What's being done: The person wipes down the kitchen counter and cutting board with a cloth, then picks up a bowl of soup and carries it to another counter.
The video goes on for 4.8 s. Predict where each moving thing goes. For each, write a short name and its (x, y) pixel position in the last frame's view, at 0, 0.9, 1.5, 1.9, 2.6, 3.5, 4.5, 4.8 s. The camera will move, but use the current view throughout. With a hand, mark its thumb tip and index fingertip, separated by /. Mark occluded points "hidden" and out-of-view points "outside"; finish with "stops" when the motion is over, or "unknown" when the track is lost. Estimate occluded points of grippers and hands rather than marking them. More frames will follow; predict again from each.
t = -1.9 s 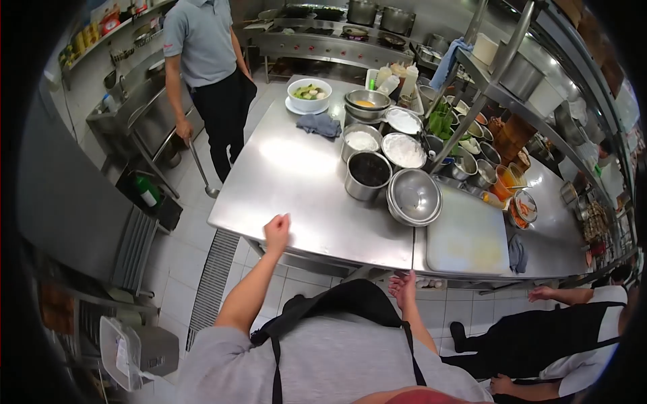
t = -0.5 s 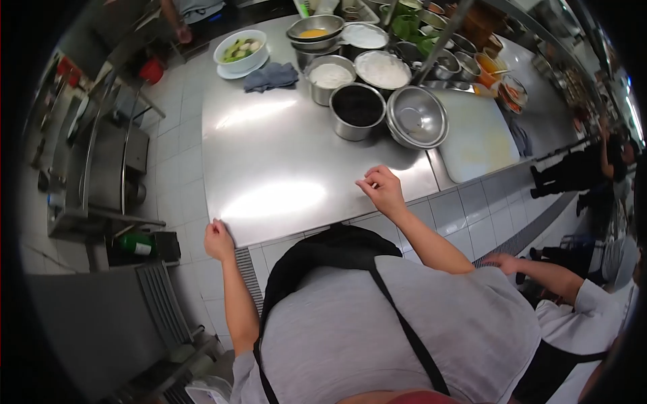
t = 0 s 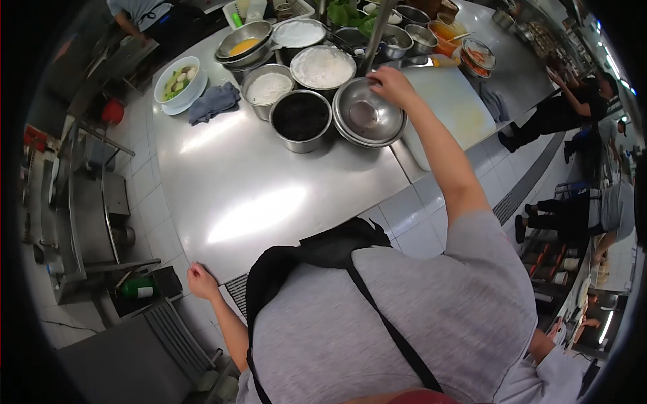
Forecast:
stainless steel mixing bowl: (369, 110) (371, 110) (383, 106) (368, 109) (395, 87) (511, 167) (368, 113) (368, 113)
blue-gray cloth: (493, 103) (493, 103) (493, 103) (489, 106) (459, 64) (448, 308) (504, 116) (492, 100)
left hand: (193, 259)/(199, 270) (193, 260)/(198, 270) (348, 96)/(340, 75) (337, 96)/(326, 94) (363, 77)/(362, 86) (512, 151)/(504, 149) (334, 87)/(324, 76) (291, 152)/(277, 146)
right hand: (373, 79)/(373, 71) (377, 75)/(377, 70) (484, 89)/(489, 85) (484, 95)/(495, 90) (478, 69)/(482, 51) (459, 295)/(463, 290) (518, 110)/(523, 103) (479, 71)/(482, 70)

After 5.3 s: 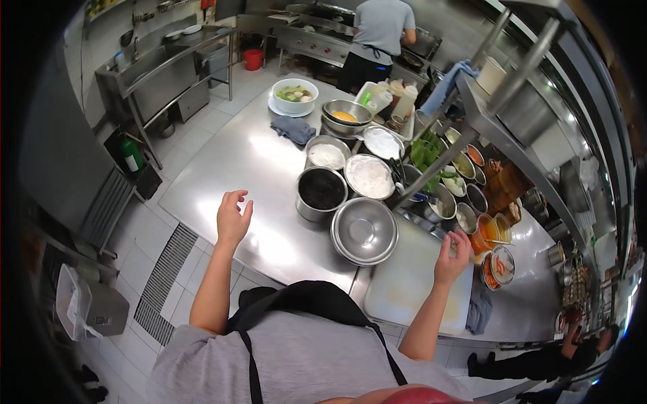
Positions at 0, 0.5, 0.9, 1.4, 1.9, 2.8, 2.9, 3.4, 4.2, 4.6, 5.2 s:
left hand: (250, 200)/(245, 190) (184, 161)/(184, 159) (171, 152)/(172, 151) (185, 183)/(186, 181) (185, 180)/(186, 178) (181, 177)/(182, 176) (182, 178)/(183, 176) (185, 178)/(186, 177) (182, 180)/(184, 179) (185, 180)/(187, 179) (188, 180)/(190, 178)
right hand: (447, 235)/(451, 232) (318, 185)/(320, 180) (254, 190)/(256, 187) (232, 187)/(237, 180) (222, 182)/(226, 174) (209, 174)/(210, 169) (210, 175)/(211, 169) (212, 178)/(213, 174) (211, 179)/(212, 175) (215, 182)/(216, 179) (218, 182)/(220, 180)

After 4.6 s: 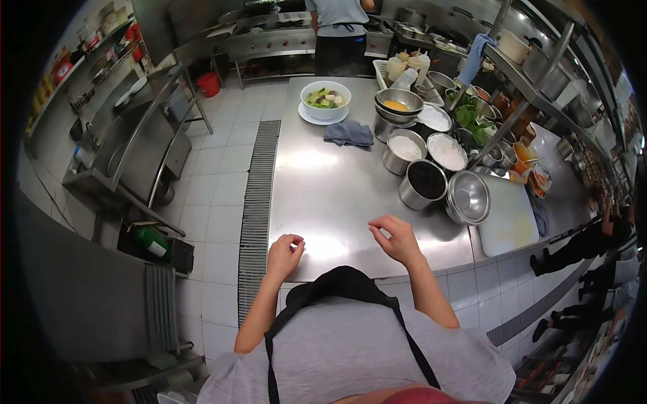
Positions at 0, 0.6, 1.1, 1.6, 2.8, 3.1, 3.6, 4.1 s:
left hand: (303, 241)/(301, 239) (306, 239)/(303, 235) (306, 236)/(304, 234) (304, 237)/(302, 234) (303, 245)/(301, 241) (306, 247)/(303, 245) (332, 278)/(324, 267) (387, 319)/(381, 307)
right hand: (374, 226)/(373, 222) (376, 224)/(376, 221) (372, 221)/(373, 219) (370, 222)/(370, 220) (370, 230)/(369, 227) (371, 235)/(371, 232) (400, 260)/(400, 257) (444, 311)/(444, 308)

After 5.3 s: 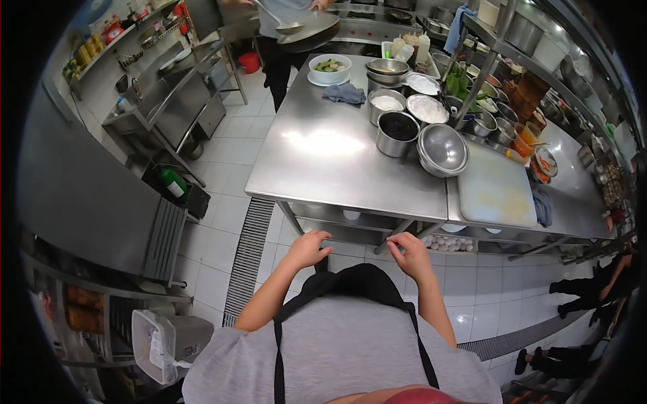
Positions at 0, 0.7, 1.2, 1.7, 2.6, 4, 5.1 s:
white soup bowl on a plate: (330, 69) (330, 69) (330, 69) (330, 69) (330, 69) (331, 69) (349, 133)
left hand: (331, 246)/(328, 234) (336, 192)/(335, 182) (311, 167)/(309, 160) (294, 156)/(292, 152) (278, 146)/(277, 142) (313, 56)/(318, 66) (318, 114)/(333, 124)
right hand: (391, 241)/(391, 238) (389, 188)/(389, 184) (356, 154)/(356, 149) (334, 143)/(334, 139) (317, 134)/(317, 132) (347, 61)/(346, 68) (385, 132)/(386, 137)

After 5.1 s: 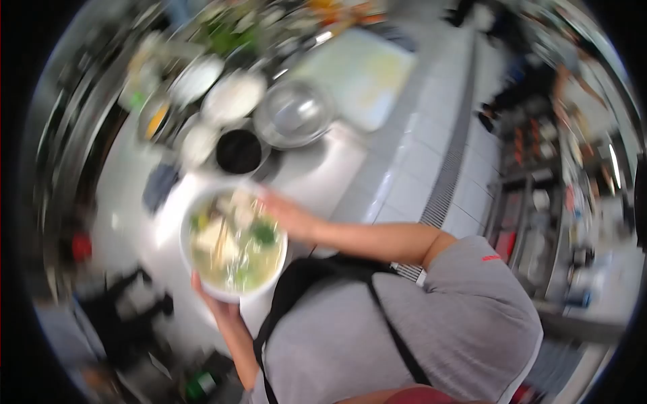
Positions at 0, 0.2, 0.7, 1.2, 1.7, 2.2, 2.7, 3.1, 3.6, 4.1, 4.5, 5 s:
white soup bowl on a plate: (234, 240) (305, 232) (477, 203) (528, 173) (558, 160) (573, 158) (573, 155) (575, 155) (575, 155) hidden hidden hidden
left hand: (194, 268)/(208, 246) (251, 256)/(268, 232) (451, 191)/(455, 186) (512, 147)/(512, 155) (553, 141)/(551, 149) (568, 144)/(567, 149) (569, 142)/(566, 143) (568, 141)/(563, 136) (470, 104)/(466, 104) (477, 60)/(473, 60) (451, 40)/(449, 41) (484, 24)/(482, 25)
right hand: (260, 200)/(255, 188) (346, 193)/(329, 179) (504, 198)/(491, 185) (543, 185)/(534, 180) (567, 177)/(560, 174) (579, 169)/(574, 167) (578, 166)/(575, 165) (585, 156)/(587, 158) (535, 122)/(533, 119) (500, 72)/(497, 72) (497, 60)/(496, 61) (505, 81)/(505, 82)

